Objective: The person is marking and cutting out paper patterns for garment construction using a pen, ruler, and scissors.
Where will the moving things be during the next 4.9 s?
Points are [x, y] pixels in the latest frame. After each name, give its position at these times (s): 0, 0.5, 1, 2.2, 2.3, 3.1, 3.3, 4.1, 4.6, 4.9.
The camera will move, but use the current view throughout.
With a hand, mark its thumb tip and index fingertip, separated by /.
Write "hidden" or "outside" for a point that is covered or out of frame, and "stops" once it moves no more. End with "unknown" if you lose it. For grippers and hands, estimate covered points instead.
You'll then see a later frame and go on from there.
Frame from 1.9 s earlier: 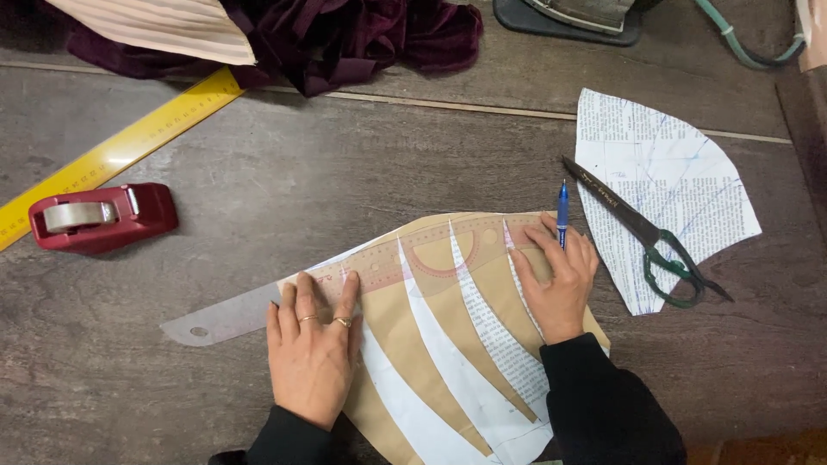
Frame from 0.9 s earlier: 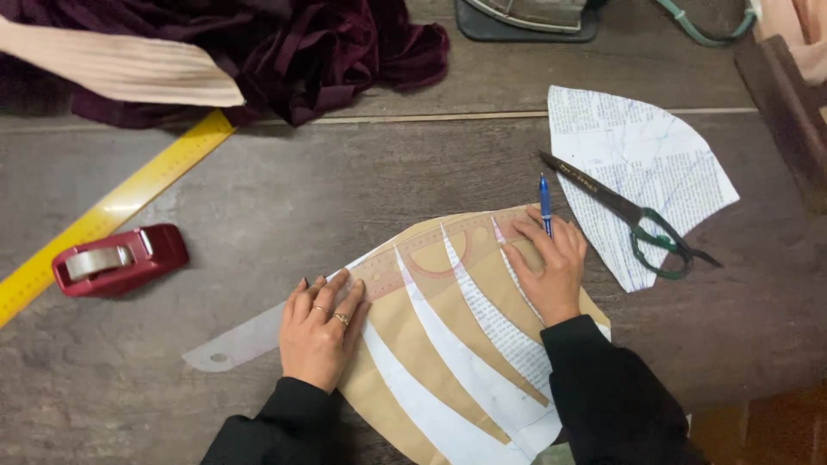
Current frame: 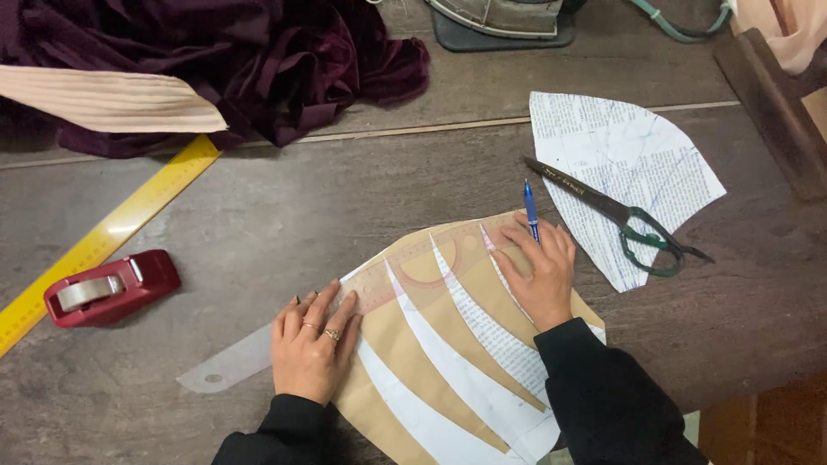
clear curved ruler with pink markings: [368, 289] [366, 292] [365, 289] [368, 285] [369, 282] [338, 279] [355, 293] [426, 261] [420, 252] [420, 251]
blue pen: [531, 211] [529, 210] [530, 212] [545, 214] [552, 216] [529, 225] [532, 214] [598, 207] stops
left hand: [357, 314]/[352, 295] [356, 315]/[352, 295] [353, 310]/[351, 289] [346, 309]/[356, 282] [350, 303]/[362, 276] [361, 293]/[368, 259] [380, 307]/[389, 274] [385, 312]/[389, 275] [407, 270]/[415, 243] [413, 271]/[419, 246]
right hand: [494, 249]/[502, 232] [494, 250]/[501, 233] [502, 249]/[502, 232] [509, 250]/[515, 234] [518, 248]/[523, 234] [511, 279]/[507, 254] [532, 276]/[518, 250] [576, 269]/[574, 237] [578, 264]/[575, 235] [578, 262]/[575, 232]

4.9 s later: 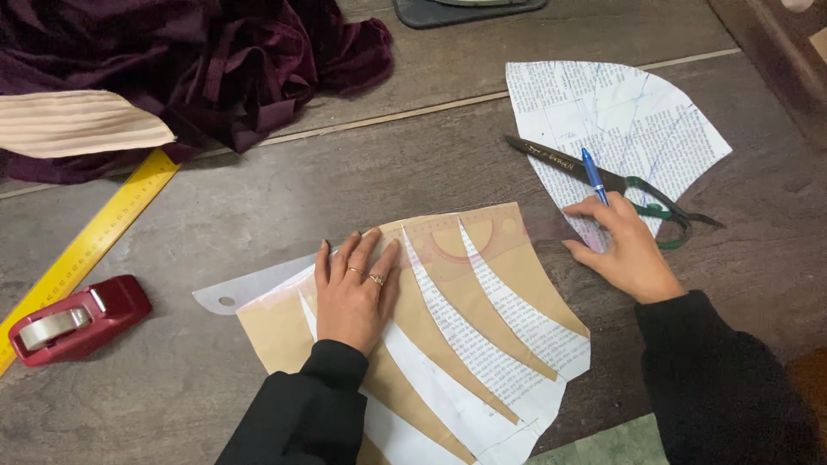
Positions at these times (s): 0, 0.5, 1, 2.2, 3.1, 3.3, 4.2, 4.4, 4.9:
clear curved ruler with pink markings: [401, 248] [401, 247] [400, 247] [400, 246] [400, 246] [399, 247] [396, 248] [380, 253] [376, 266]
blue pen: [594, 177] [595, 175] [595, 175] [593, 174] [591, 175] [591, 175] [585, 178] [568, 180] [546, 176]
right hand: [572, 243]/[567, 211] [569, 240]/[567, 207] [569, 243]/[567, 210] [570, 242]/[567, 210] [568, 239]/[563, 210] [567, 239]/[563, 209] [562, 240]/[561, 212] [551, 239]/[548, 211] [539, 237]/[533, 209]

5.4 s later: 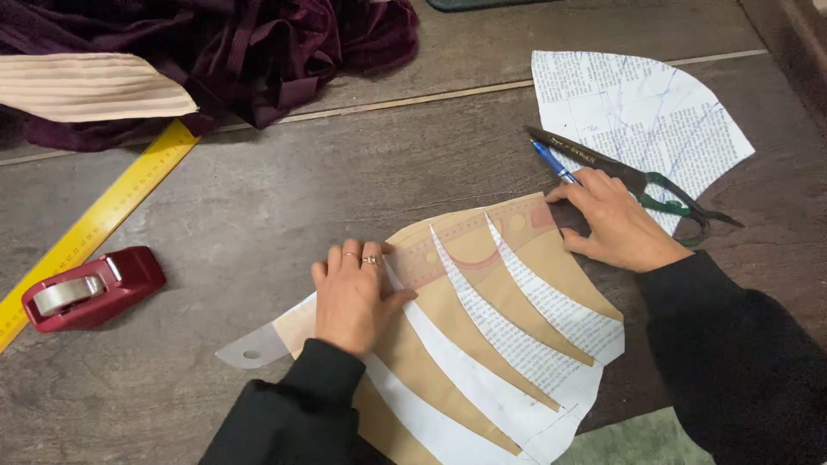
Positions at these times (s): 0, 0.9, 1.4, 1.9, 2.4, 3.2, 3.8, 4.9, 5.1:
clear curved ruler with pink markings: [404, 269] [356, 310] [288, 335] [268, 356] [255, 375] [257, 381] stops
blue pen: [556, 164] [532, 174] [424, 211] [491, 204] [484, 219] [481, 221] stops
left hand: [409, 302]/[386, 254] [400, 288]/[389, 277] [358, 340]/[337, 274] [364, 345]/[345, 269] [361, 348]/[332, 273] [363, 334]/[343, 267] [362, 334]/[349, 273] stops
right hand: [568, 231]/[555, 201] [542, 233]/[524, 198] [435, 271]/[417, 233] [461, 246]/[472, 198] [455, 257]/[464, 218] [452, 260]/[459, 223] stops

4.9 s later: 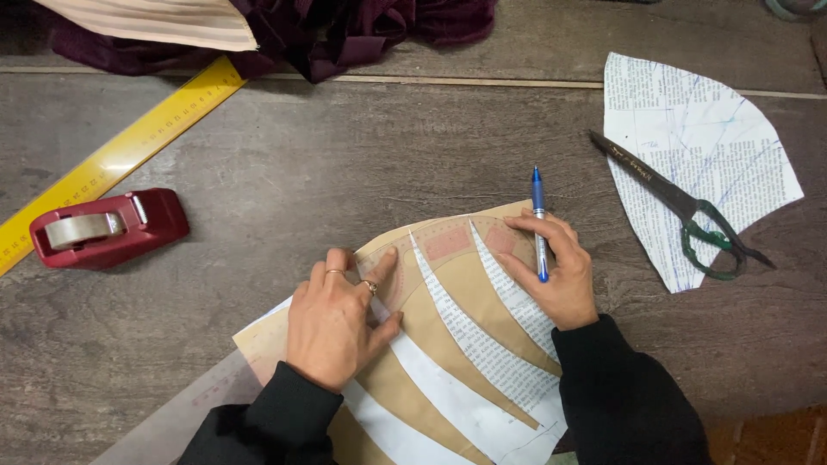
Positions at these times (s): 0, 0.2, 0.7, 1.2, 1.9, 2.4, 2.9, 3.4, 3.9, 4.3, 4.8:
clear curved ruler with pink markings: [286, 354] [285, 354] [286, 355] [303, 334] [304, 332] [303, 333] [303, 332] [303, 329] stops
left hand: [396, 318]/[390, 252] [397, 319]/[392, 254] [397, 318]/[391, 254] [400, 313]/[393, 252] [401, 311]/[392, 254] [404, 310]/[397, 255] [403, 308]/[399, 258] [389, 316]/[374, 272] [392, 313]/[383, 269] [391, 315]/[381, 271] [393, 313]/[376, 271]

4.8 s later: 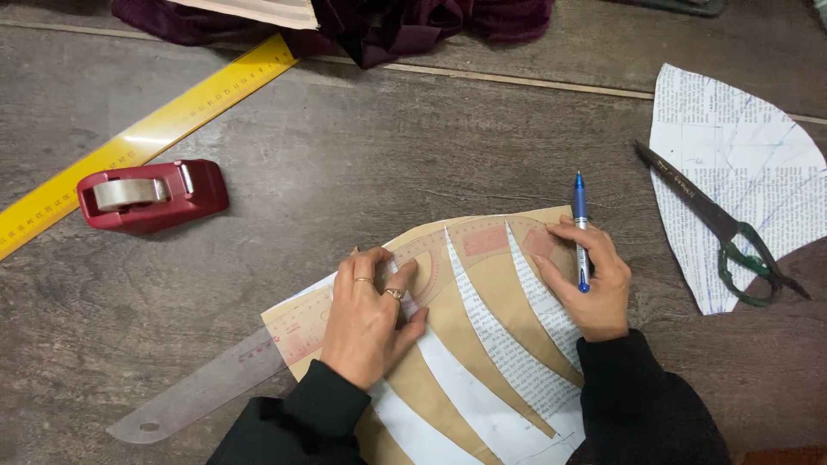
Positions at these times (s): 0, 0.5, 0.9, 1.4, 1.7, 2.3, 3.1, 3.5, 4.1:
blue pen: [581, 231] [581, 232] [581, 231] [566, 206] [450, 223] [451, 219] [549, 187] [478, 194] [517, 206]
left hand: [421, 307]/[410, 264] [418, 308]/[412, 268] [449, 297]/[436, 252] [466, 269]/[477, 229] [466, 268]/[443, 255] [468, 274]/[454, 258] [467, 269]/[485, 225] [469, 270]/[474, 224] [415, 311]/[409, 270]
right hand: [539, 256]/[553, 230] [539, 256]/[553, 230] [538, 257]/[553, 230] [554, 213]/[537, 195] [443, 232]/[431, 221] [447, 223]/[439, 217] [541, 186]/[538, 196] [465, 203]/[465, 203] [500, 218]/[486, 200]

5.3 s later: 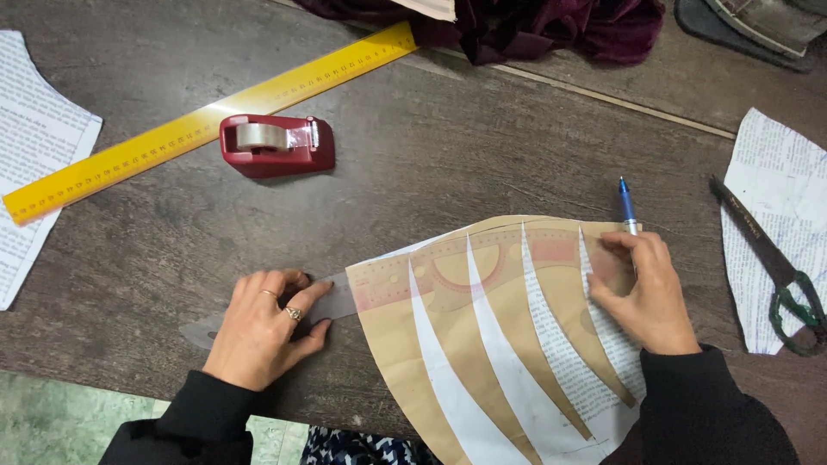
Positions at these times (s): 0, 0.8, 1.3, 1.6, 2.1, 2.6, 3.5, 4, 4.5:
clear curved ruler with pink markings: [416, 276] [414, 271] [414, 271] [415, 274] [414, 272] [413, 272] [413, 273] [428, 271] [453, 262]
blue pen: [629, 220] [633, 221] [632, 222] [632, 221] [631, 220] [631, 220] [634, 222] [644, 221] [672, 220]
left hand: [327, 322]/[326, 284] [329, 311]/[335, 288] [330, 310]/[334, 288] [336, 314]/[336, 293] [336, 312]/[337, 290] [335, 309]/[336, 287] [335, 309]/[338, 286] [338, 312]/[342, 288] [349, 302]/[356, 279]
right hand: [593, 280]/[605, 239] [595, 275]/[608, 240] [595, 277]/[606, 241] [596, 276]/[608, 242] [596, 275]/[607, 243] [595, 275]/[607, 242] [596, 274]/[609, 243] [610, 283]/[625, 244] [635, 275]/[648, 243]

